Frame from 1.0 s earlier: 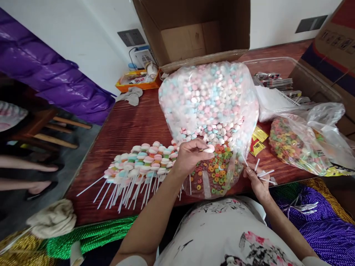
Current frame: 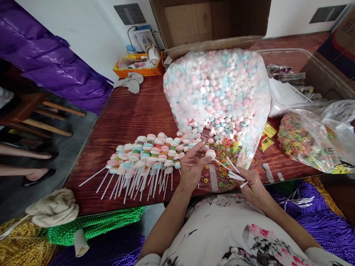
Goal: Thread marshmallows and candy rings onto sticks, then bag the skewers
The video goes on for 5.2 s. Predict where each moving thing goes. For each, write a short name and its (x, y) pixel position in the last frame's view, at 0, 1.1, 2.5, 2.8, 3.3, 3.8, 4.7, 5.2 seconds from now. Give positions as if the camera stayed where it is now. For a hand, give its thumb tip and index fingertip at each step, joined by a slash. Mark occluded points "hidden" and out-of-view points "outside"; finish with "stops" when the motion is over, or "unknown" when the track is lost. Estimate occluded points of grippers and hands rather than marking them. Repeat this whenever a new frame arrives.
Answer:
bunch of white sticks: (237, 174) (230, 167) (261, 165) (250, 166) (250, 167) (242, 175) (252, 169) (240, 176)
white skewer stick: (223, 166) (217, 161) (248, 158) (239, 160) (239, 160) (232, 164) (241, 164) (231, 168)
pink marshmallow: (211, 154) (210, 153) (247, 156) (240, 161) (240, 161) (233, 165) (241, 164) (232, 168)
red candy ring: hidden hidden hidden hidden hidden (219, 159) (230, 156) (226, 166)
right hand: (237, 178)/(225, 177) (222, 170)/(225, 181) (248, 164)/(245, 168) (245, 169)/(245, 177) (244, 170)/(243, 178) (243, 175)/(232, 172) (246, 171)/(247, 181) (244, 175)/(232, 177)

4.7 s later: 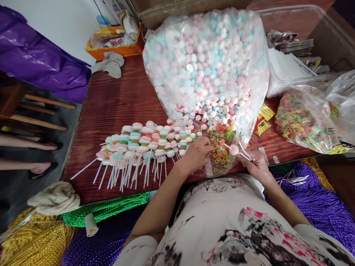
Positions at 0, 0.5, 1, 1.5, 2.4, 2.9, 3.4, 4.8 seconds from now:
bunch of white sticks: (246, 154) (234, 162) (234, 159) (238, 150) (248, 151) (249, 152) (247, 155) (232, 167)
white skewer stick: (234, 150) (225, 155) (222, 158) (228, 145) (237, 144) (239, 143) (237, 145) (222, 155)
pink marshmallow: (234, 150) (225, 155) (223, 158) (229, 145) (239, 145) (241, 144) (239, 146) (226, 156)
red candy ring: (222, 143) (220, 153) (218, 154) (227, 144) (237, 143) (238, 142) (236, 145) (223, 155)
yellow candy ring: hidden (210, 149) (207, 150) (224, 143) (235, 142) (236, 141) (234, 143) (221, 154)
left hand: (212, 152)/(215, 152) (209, 150)/(206, 152) (208, 153)/(209, 148) (215, 137)/(217, 143) (201, 117)/(204, 117) (214, 127)/(218, 129) (215, 127)/(217, 128) (202, 152)/(204, 149)
right hand: (239, 157)/(240, 167) (237, 161)/(226, 163) (230, 163)/(226, 170) (233, 152)/(233, 160) (241, 153)/(243, 161) (243, 153)/(244, 160) (242, 155)/(241, 161) (237, 164)/(225, 163)

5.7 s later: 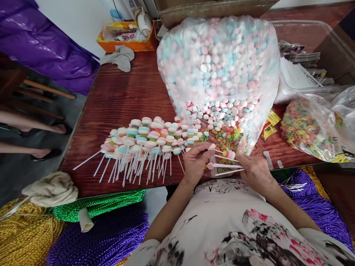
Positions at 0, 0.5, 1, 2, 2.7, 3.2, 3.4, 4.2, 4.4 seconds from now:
bunch of white sticks: (230, 168) (230, 160) (249, 161) (240, 167) (234, 160) (239, 154) (238, 154) (244, 160) (245, 161)
white skewer stick: (226, 158) (219, 152) (236, 155) (225, 156) (223, 151) (225, 147) (225, 147) (234, 144) (233, 145)
pink marshmallow: (231, 155) (222, 155) (240, 158) (233, 161) (226, 155) (228, 152) (227, 151) (238, 147) (237, 147)
red candy ring: (227, 154) (219, 153) (237, 155) (229, 158) (223, 153) (225, 148) (225, 148) (233, 144) (232, 145)
yellow candy ring: (225, 154) (218, 152) (235, 153) (227, 158) (221, 150) (223, 147) (223, 146) (232, 143) (231, 144)
pink marshmallow: (211, 148) (214, 150) (231, 151) (224, 155) (218, 147) (220, 144) (221, 143) (229, 140) (228, 141)
pink marshmallow: (210, 166) (211, 167) (213, 161) (217, 152) (214, 143) (217, 138) (221, 138) (226, 138) (225, 139)
left hand: (215, 151)/(212, 147) (213, 156)/(216, 149) (210, 165)/(215, 166) (217, 157)/(219, 152) (212, 150)/(217, 144) (217, 147)/(221, 140) (218, 147)/(221, 140) (226, 138)/(224, 131) (227, 140)/(225, 134)
right hand: (245, 167)/(233, 160) (227, 162)/(224, 168) (243, 165)/(241, 170) (241, 167)/(237, 176) (230, 164)/(228, 170) (229, 157)/(228, 166) (229, 156)/(227, 165) (243, 157)/(233, 148) (242, 157)/(233, 150)

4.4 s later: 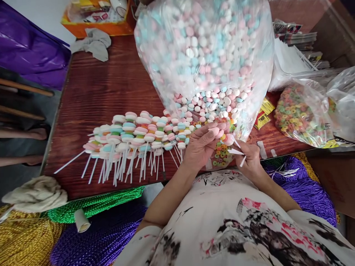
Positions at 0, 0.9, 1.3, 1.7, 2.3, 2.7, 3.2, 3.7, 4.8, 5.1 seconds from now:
bunch of white sticks: (237, 153) (251, 144) (244, 145) (236, 154) (229, 160) (238, 154) (252, 143) (245, 146) (245, 149) (243, 150)
white skewer stick: (225, 137) (234, 135) (228, 141) (223, 147) (218, 149) (224, 145) (240, 133) (234, 135) (234, 139) (232, 140)
pink marshmallow: (229, 140) (237, 139) (232, 144) (228, 151) (221, 153) (228, 149) (244, 137) (238, 139) (237, 143) (236, 143)
pink marshmallow: (220, 134) (232, 134) (226, 139) (221, 146) (217, 148) (225, 146) (241, 134) (234, 135) (233, 138) (231, 140)
pink marshmallow: (215, 132) (229, 131) (224, 137) (218, 146) (214, 147) (223, 144) (240, 131) (233, 133) (232, 137) (229, 138)
orange candy ring: hidden hidden hidden (207, 137) (211, 142) (221, 142) (236, 129) (229, 131) (228, 135) (225, 136)
left hand: (217, 133)/(215, 126) (207, 148)/(215, 146) (211, 147)/(216, 144) (208, 140)/(206, 132) (211, 142)/(214, 137) (222, 144)/(226, 142) (213, 102)/(214, 104) (211, 102)/(211, 106) (204, 135)/(210, 136) (208, 138)/(211, 138)
right hand: (235, 149)/(225, 143) (238, 145)/(243, 156) (234, 149)/(238, 160) (232, 157)/(233, 166) (227, 158)/(223, 168) (230, 155)/(228, 163) (246, 144)/(246, 152) (240, 147)/(240, 153) (240, 151)/(242, 159) (238, 152)/(240, 160)

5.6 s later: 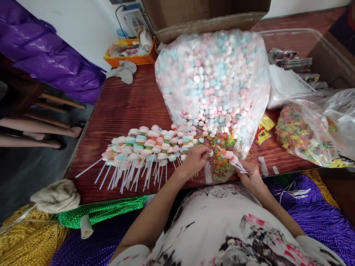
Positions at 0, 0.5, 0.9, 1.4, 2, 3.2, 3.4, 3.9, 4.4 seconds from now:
bunch of white sticks: (241, 168) (237, 172) (232, 178) (223, 176) (209, 173) (157, 175) (224, 149) (260, 151) (251, 154)
white skewer stick: (230, 156) (226, 161) (219, 165) (210, 162) (186, 163) (130, 152) (133, 147) (135, 154) (135, 154)
pink marshmallow: (234, 160) (230, 165) (224, 169) (215, 167) (197, 165) hidden hidden (134, 162) (134, 162)
pink marshmallow: (230, 155) (226, 161) (219, 165) (210, 162) (193, 161) hidden hidden (135, 155) (135, 155)
pink marshmallow: (227, 154) (224, 159) (217, 164) (208, 161) (190, 160) hidden hidden (135, 152) (135, 152)
orange candy ring: (224, 152) (220, 157) (214, 163) (205, 159) (190, 158) hidden hidden hidden hidden
pale blue marshmallow: (211, 153) (209, 156) (200, 154) (197, 154) (172, 157) (120, 142) hidden hidden hidden
left hand: (209, 155)/(212, 154) (210, 157)/(212, 155) (205, 161)/(201, 152) (199, 156)/(198, 155) (180, 156)/(182, 148) (132, 145)/(127, 132) (149, 146)/(153, 138) (208, 138)/(212, 139) (209, 140)/(206, 141)
right hand: (237, 167)/(236, 174) (235, 172)/(228, 173) (232, 176)/(222, 176) (223, 175)/(214, 176) (203, 172)/(204, 178) (164, 170)/(153, 165) (220, 152)/(211, 145) (251, 152)/(244, 146) (250, 157)/(242, 154)

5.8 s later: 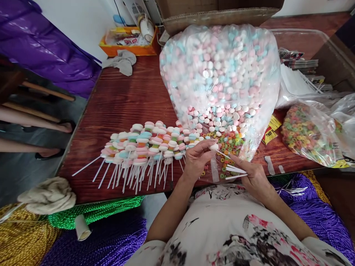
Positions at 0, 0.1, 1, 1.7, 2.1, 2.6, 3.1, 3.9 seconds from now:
bunch of white sticks: (236, 171) (236, 171) (245, 169) (250, 162) (252, 158) (245, 174) (237, 176) (251, 165)
white marshmallow: (214, 147) (214, 147) (216, 145) (231, 151) (238, 153) (235, 163) (231, 162) (234, 156)
white skewer stick: (225, 155) (225, 155) (224, 156) (231, 153) (235, 151) (231, 161) (229, 161) (231, 154)
yellow candy ring: hidden hidden hidden hidden hidden (218, 154) (221, 156) (226, 149)
left hand: (215, 152)/(214, 145) (216, 151)/(214, 145) (214, 149)/(220, 143) (216, 157)/(220, 157) (220, 159)/(220, 154) (223, 158)/(220, 157) (223, 159)/(221, 157) (231, 159)/(228, 149)
right hand: (243, 172)/(228, 155) (243, 172)/(228, 155) (230, 167)/(222, 156) unknown

